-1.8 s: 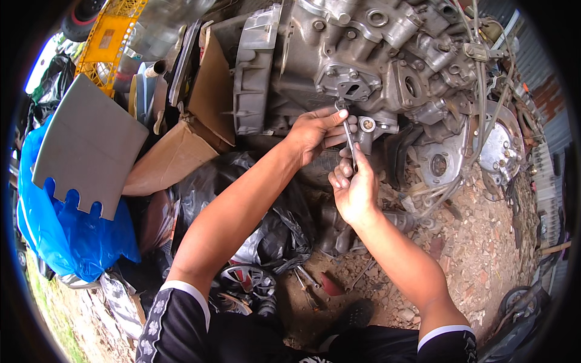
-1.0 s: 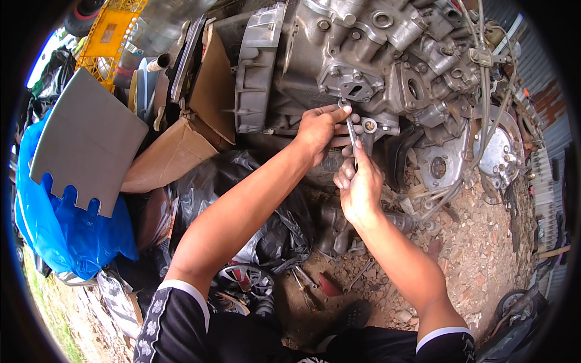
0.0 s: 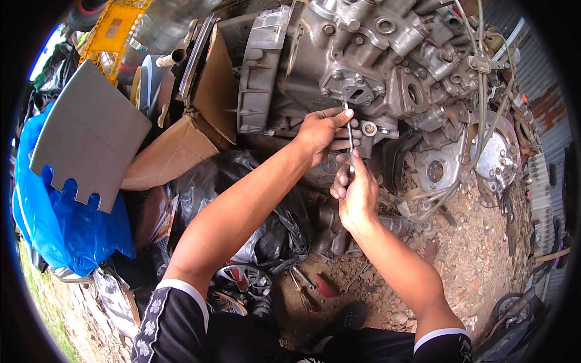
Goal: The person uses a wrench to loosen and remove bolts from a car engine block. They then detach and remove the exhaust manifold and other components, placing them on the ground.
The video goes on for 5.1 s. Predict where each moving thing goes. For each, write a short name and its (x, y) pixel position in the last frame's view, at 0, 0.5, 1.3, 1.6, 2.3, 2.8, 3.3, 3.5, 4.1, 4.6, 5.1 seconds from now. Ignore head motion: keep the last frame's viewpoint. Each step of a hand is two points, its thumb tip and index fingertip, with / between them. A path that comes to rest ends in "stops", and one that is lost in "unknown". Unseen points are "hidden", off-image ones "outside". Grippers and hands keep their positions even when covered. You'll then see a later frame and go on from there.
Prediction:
silver combination wrench: (350, 138) (344, 141) (310, 118) (301, 124) (298, 103) (307, 119) (313, 123) (317, 121) (312, 116) (310, 100) (307, 107)
left hand: (352, 109)/(352, 113) (349, 115)/(349, 118) (292, 130)/(287, 118) (283, 143)/(276, 132) (287, 107)/(278, 96) (288, 124)/(278, 115) (295, 129)/(292, 120) (301, 129)/(299, 117) (294, 124)/(292, 117) (290, 95)/(294, 87) (289, 101)/(289, 106)
right hand: (358, 151)/(340, 160) (344, 153)/(329, 158) (346, 107)/(341, 106) (322, 111)/(325, 109) (336, 112)/(331, 113) (337, 112)/(339, 113) (338, 114)/(345, 114) (342, 111)/(347, 110) (340, 106)/(343, 106) stops

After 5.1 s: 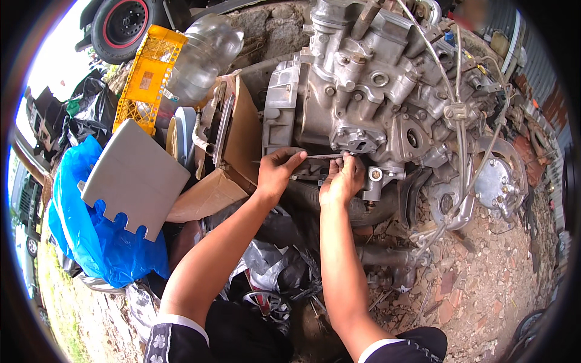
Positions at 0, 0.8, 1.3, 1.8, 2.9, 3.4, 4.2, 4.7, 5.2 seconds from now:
silver combination wrench: (321, 157) (330, 169) (328, 166) (326, 163) (324, 166) (324, 166) (314, 165) stops
left hand: (305, 154)/(306, 157) (313, 161)/(316, 161) (316, 176)/(312, 168) (316, 171)/(314, 164) (312, 176)/(308, 169) (314, 172)/(312, 165) (308, 177)/(305, 171) (302, 176)/(300, 170) (301, 176)/(300, 170)
right hand: (347, 154)/(353, 154) (354, 165)/(354, 161) (352, 159)/(353, 153) (355, 156)/(355, 153) (345, 156)/(352, 157) (345, 154)/(353, 156) (353, 161)/(350, 160) (354, 153)/(347, 154) (355, 154)/(346, 154)

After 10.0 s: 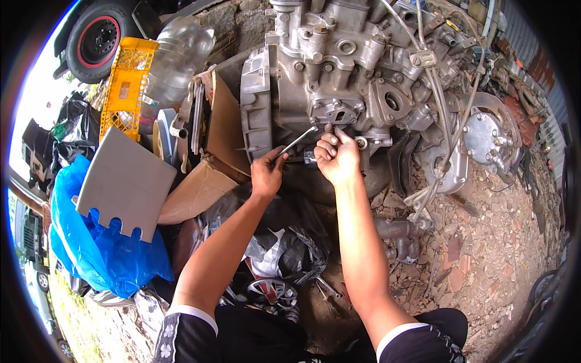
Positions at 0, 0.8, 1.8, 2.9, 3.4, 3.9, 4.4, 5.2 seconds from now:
silver combination wrench: (295, 142) (297, 143) (287, 141) (304, 143) (303, 136) (301, 133) (305, 141) (307, 140)
left hand: (285, 154)/(282, 148) (287, 155)/(283, 148) (299, 141)/(295, 137) (299, 147)/(295, 149) (288, 141)/(284, 146) (285, 137)/(280, 140) (288, 153)/(288, 148) (299, 150)/(297, 146)
right hand: (338, 125)/(328, 127) (338, 124)/(329, 126) (298, 153)/(301, 144) (321, 129)/(323, 136) (319, 126)/(312, 128) (317, 125)/(308, 127) (312, 136)/(312, 136) (317, 130)/(319, 133)

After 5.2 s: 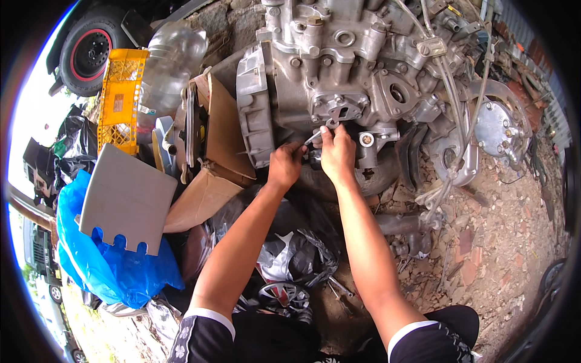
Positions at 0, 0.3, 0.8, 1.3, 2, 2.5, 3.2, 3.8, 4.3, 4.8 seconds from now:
silver combination wrench: (312, 138) (315, 137) (313, 137) (302, 133) (300, 135) (339, 206) (385, 275) (390, 260) (395, 265) (395, 265)
left hand: (305, 149)/(302, 145) (301, 148)/(300, 142) (302, 146)/(298, 139) (290, 137)/(283, 132) (283, 145)/(279, 138) (337, 216)/(335, 204) (343, 175)/(335, 142) (337, 201)/(329, 162) (342, 309)/(350, 289) (326, 299)/(332, 287)
right hand: (323, 128)/(325, 130) (338, 126)/(324, 124) (340, 126)/(334, 125) (339, 124)/(333, 122) (332, 127)/(327, 125) (338, 205)/(339, 204) (388, 277)/(390, 272) (392, 272)/(390, 258) (397, 292)/(389, 285) (370, 309)/(366, 302)

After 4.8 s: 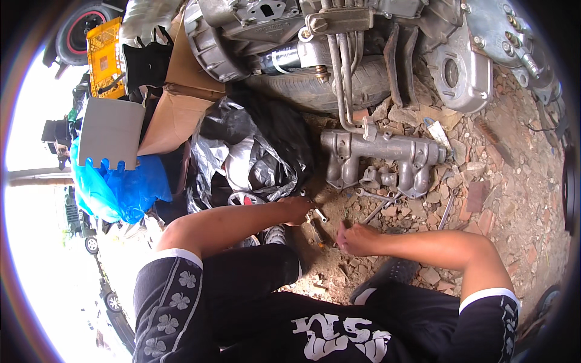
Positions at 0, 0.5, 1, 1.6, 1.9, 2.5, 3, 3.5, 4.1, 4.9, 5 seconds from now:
shiny silver wrench: (315, 209) (316, 207) (330, 209) (379, 99) (375, 59) (374, 46) (377, 48) (371, 41) (376, 40) (383, 39) (377, 39)
left hand: (304, 221)/(314, 209) (298, 217)/(311, 211) (316, 213)/(322, 203) (364, 120)/(359, 121) (363, 75)/(363, 75) (364, 64)/(363, 64) (361, 61)/(370, 65) (361, 53)/(367, 58) (365, 31)/(372, 34) (375, 56)/(362, 46) (391, 55)/(372, 40)
right hand: (345, 243)/(345, 234) (323, 223)/(328, 213) (338, 211)/(342, 203) (400, 82)/(393, 84) (399, 40)/(387, 37) (391, 25)/(388, 21) (393, 28)/(391, 23) (385, 25)/(388, 22) stops

